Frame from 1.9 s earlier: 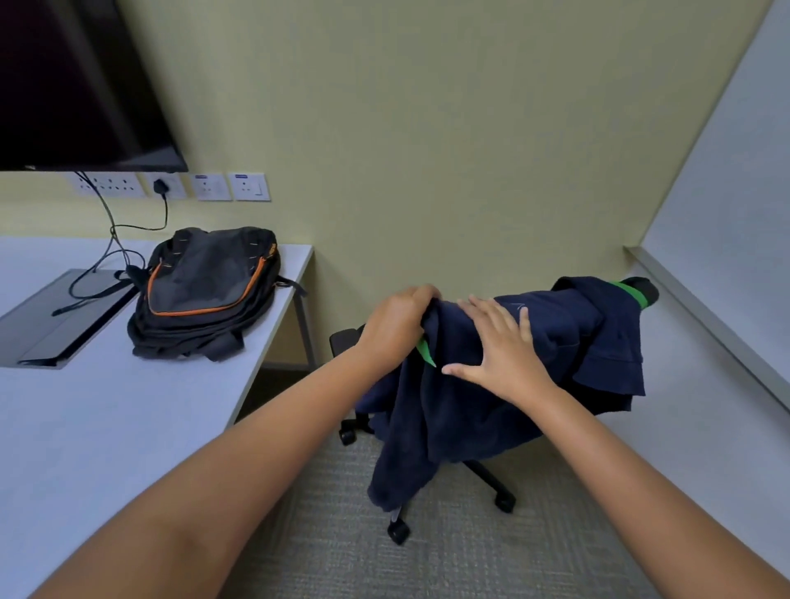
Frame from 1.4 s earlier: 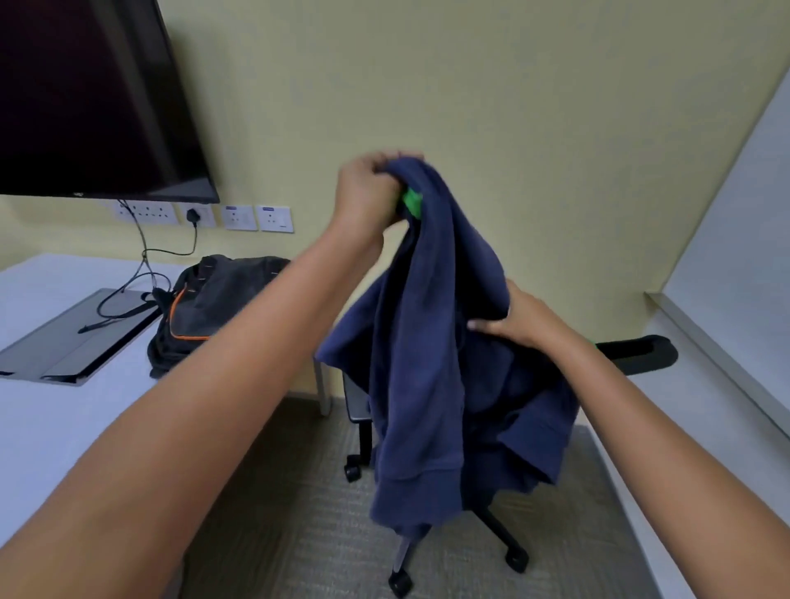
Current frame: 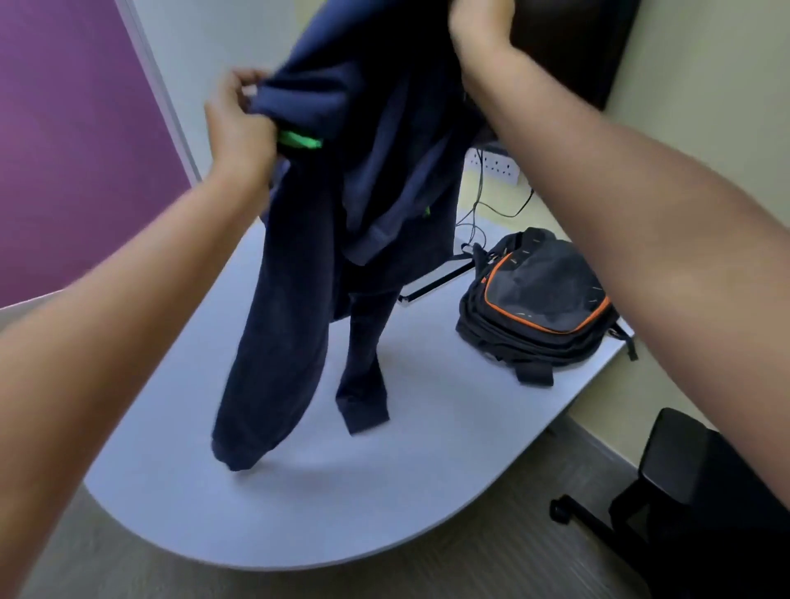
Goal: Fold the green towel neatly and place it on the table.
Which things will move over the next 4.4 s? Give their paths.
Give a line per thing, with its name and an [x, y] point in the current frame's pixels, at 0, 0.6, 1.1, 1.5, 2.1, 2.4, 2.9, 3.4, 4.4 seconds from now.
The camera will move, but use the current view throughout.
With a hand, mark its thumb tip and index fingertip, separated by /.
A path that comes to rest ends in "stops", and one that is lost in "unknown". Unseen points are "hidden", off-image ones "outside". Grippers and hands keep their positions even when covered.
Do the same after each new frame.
navy blue hoodie: [352, 179] [375, 377] [380, 372] [408, 263] [380, 346] [391, 338] stops
green towel: [300, 141] [299, 414] [318, 426] [385, 330] [338, 388] [338, 388] [334, 338] [357, 336] [370, 260]
left hand: [258, 117]/[273, 85] [291, 401]/[290, 398] [306, 408]/[310, 402] [272, 313]/[276, 304] [314, 405]/[312, 397] [298, 382]/[303, 382] [320, 319]/[321, 319] [330, 304]/[318, 301] [267, 273]/[273, 268]
right hand: [464, 61]/[459, 77] [418, 409]/[425, 365] [434, 391]/[442, 384] [441, 220]/[441, 225] [412, 401]/[409, 343] [402, 372]/[403, 325] [345, 329]/[339, 302] [332, 308]/[326, 306] [440, 136]/[441, 146]

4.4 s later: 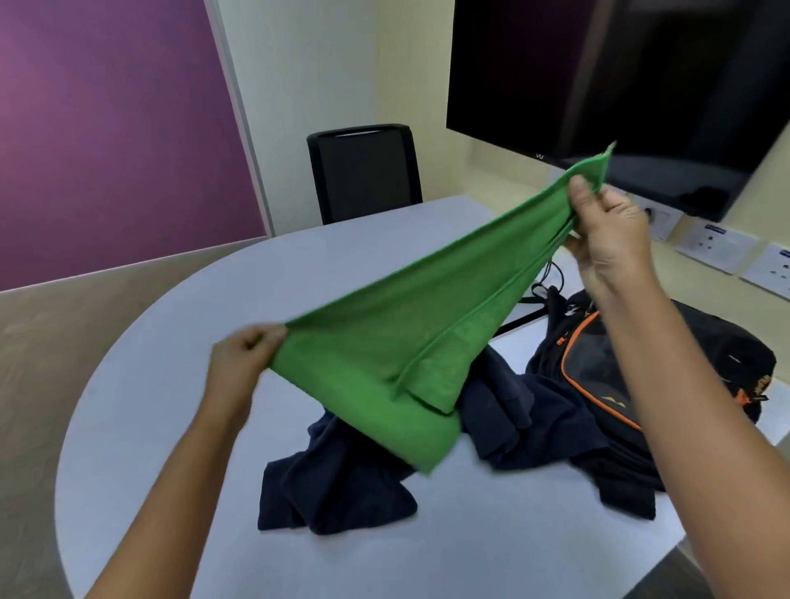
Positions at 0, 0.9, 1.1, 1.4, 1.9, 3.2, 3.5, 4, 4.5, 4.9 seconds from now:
green towel: [426, 333] [413, 386] [422, 357] [425, 417] [412, 416] [387, 473] [398, 471] [424, 465] [413, 393] [437, 381]
left hand: [285, 332]/[293, 331] [298, 314]/[298, 311] [288, 285]/[289, 282] [300, 307]/[302, 301] [314, 341]/[315, 337] [377, 394]/[377, 383] [385, 386]/[377, 383] [412, 369]/[401, 378] [374, 408]/[350, 431] [318, 420]/[294, 434]
right hand: [565, 176]/[558, 188] [525, 290]/[522, 289] [568, 260]/[557, 260] [538, 270]/[536, 276] [503, 329]/[509, 326] [389, 400]/[378, 393] [391, 388]/[381, 373] [391, 350]/[388, 347] [474, 286]/[471, 274] [559, 268]/[561, 260]

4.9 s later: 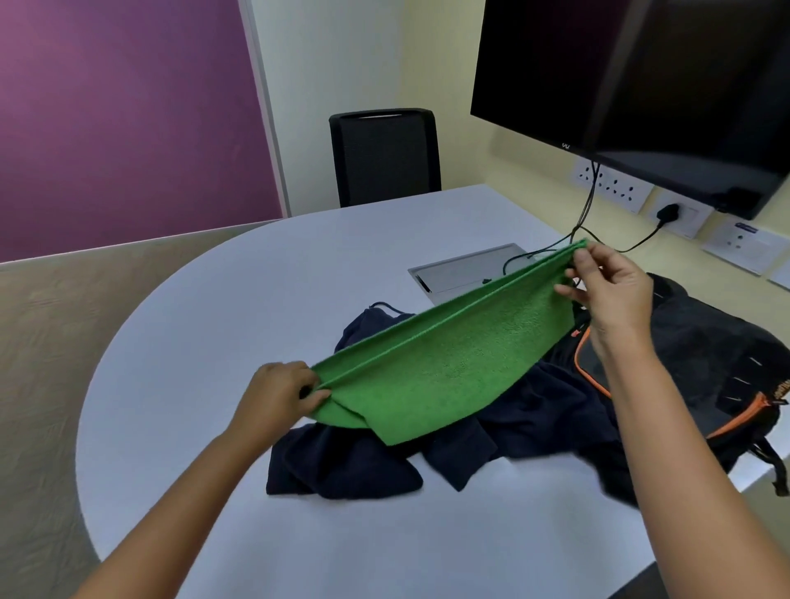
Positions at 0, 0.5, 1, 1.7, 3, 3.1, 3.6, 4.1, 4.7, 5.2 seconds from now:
green towel: [451, 358] [424, 343] [429, 396] [426, 390] [368, 379] [421, 342] [448, 353] [459, 350] [447, 331] [421, 393]
left hand: [332, 388]/[308, 400] [275, 327]/[282, 338] [305, 388]/[291, 377] [330, 399]/[331, 408] [416, 360]/[414, 362] [391, 382]/[386, 386] [325, 400]/[332, 396] [316, 365]/[318, 357] [290, 322]/[288, 313] [319, 391]/[311, 378]
right hand: [585, 247]/[587, 241] [575, 278]/[579, 275] [529, 347]/[543, 338] [530, 367]/[528, 374] [450, 329]/[449, 318] [477, 290]/[488, 279] [533, 248]/[540, 243] [569, 267]/[574, 264] [615, 256]/[616, 266] [526, 351]/[528, 345]

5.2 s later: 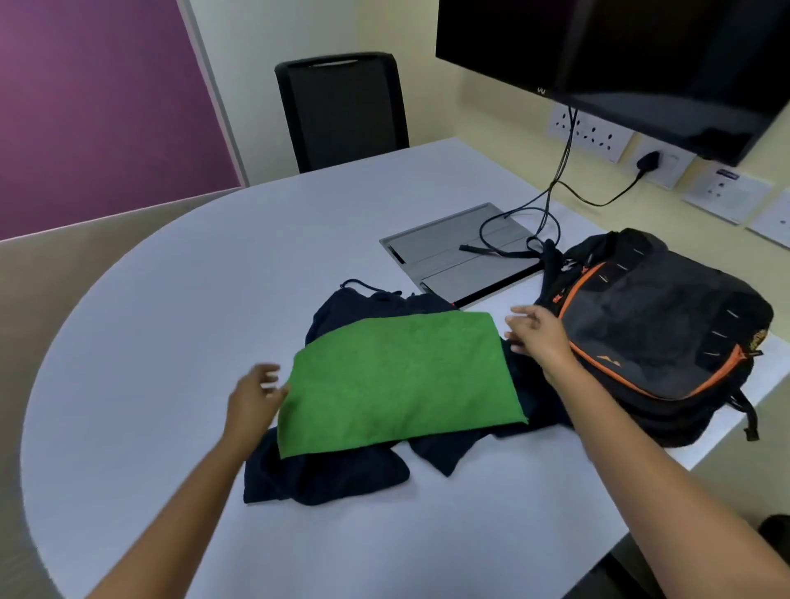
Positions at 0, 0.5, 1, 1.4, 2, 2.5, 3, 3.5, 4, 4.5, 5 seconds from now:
green towel: [401, 380] [399, 380] [398, 381] [397, 380] [396, 369] [397, 376] [398, 387] [394, 380] [355, 368] [356, 372] [366, 378]
left hand: [289, 391]/[279, 377] [281, 430]/[279, 451] [299, 452]/[286, 470] [288, 449]/[279, 463] [233, 343]/[235, 345] [284, 436]/[288, 435] [283, 463]/[283, 462] [292, 416]/[275, 400] [369, 395]/[354, 379] [364, 404]/[354, 392] [347, 418]/[339, 393]
right hand: [509, 327]/[511, 320] [513, 383]/[524, 374] [511, 417]/[516, 416] [518, 415]/[526, 414] [525, 314]/[525, 320] [517, 417]/[523, 422] [526, 414]/[522, 407] [507, 357]/[521, 348] [372, 391]/[379, 369] [364, 421]/[370, 387] [391, 402]/[382, 380]

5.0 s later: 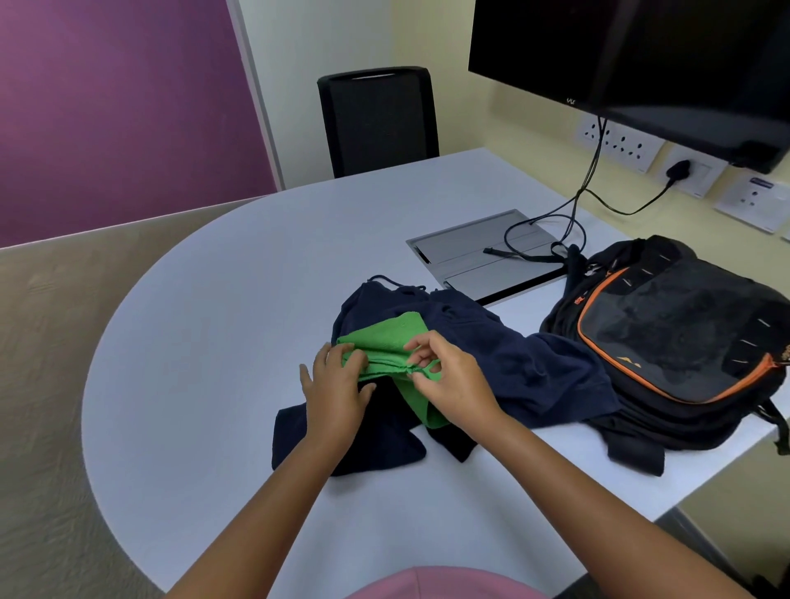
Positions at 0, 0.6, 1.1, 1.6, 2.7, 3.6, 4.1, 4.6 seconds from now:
green towel: [389, 354] [410, 359] [438, 351] [415, 344] [434, 349] [398, 372] stops
left hand: [369, 391]/[364, 368] [346, 369]/[364, 346] [372, 363]/[365, 339] [355, 320]/[348, 296] [380, 358]/[364, 365] [341, 343]/[324, 348] [353, 374]/[342, 381] [359, 374]/[354, 377]
right hand: [411, 374]/[404, 353] [435, 349]/[441, 346] [472, 329]/[488, 329] [485, 315]/[497, 313] [477, 296]/[485, 296] [443, 336]/[449, 322] [441, 366]/[450, 368] [437, 373]/[431, 367]

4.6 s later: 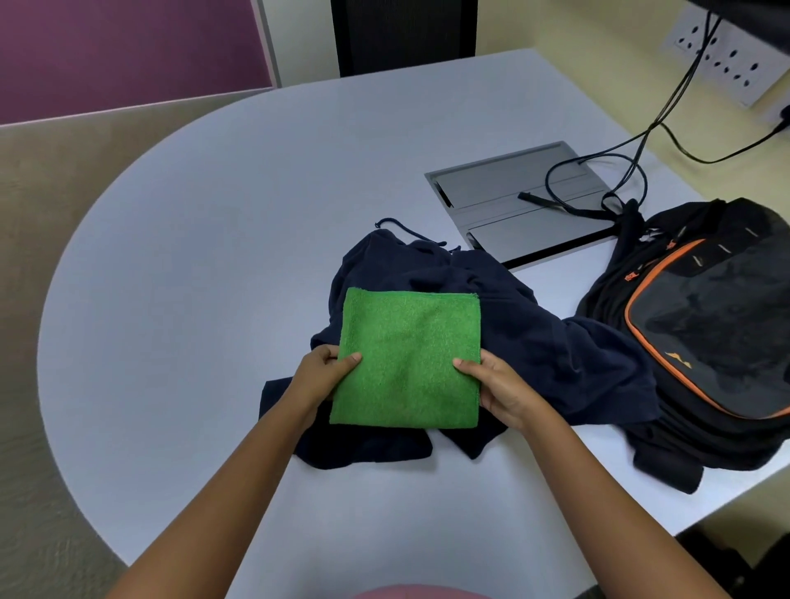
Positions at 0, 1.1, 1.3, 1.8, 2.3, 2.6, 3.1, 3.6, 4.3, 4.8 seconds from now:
green towel: [407, 358] [410, 357] [416, 348] [392, 381] [391, 378] [391, 383] [388, 386] [431, 412] [443, 403] [400, 391]
left hand: [360, 356]/[354, 357] [337, 333]/[352, 322] [336, 331]/[349, 336] [288, 363]/[295, 359] [323, 354]/[318, 369] [320, 358]/[317, 374] [344, 366]/[325, 358] [395, 433]/[389, 425] [453, 427]/[438, 378] [389, 417]/[355, 350]
right hand: [454, 361]/[446, 351] [476, 345]/[472, 342] [482, 331]/[477, 335] [482, 363]/[476, 359] [453, 366]/[465, 375] [456, 377]/[471, 389] [446, 390]/[463, 353] [477, 373]/[481, 358] [453, 403]/[439, 382] [405, 396]/[447, 331]

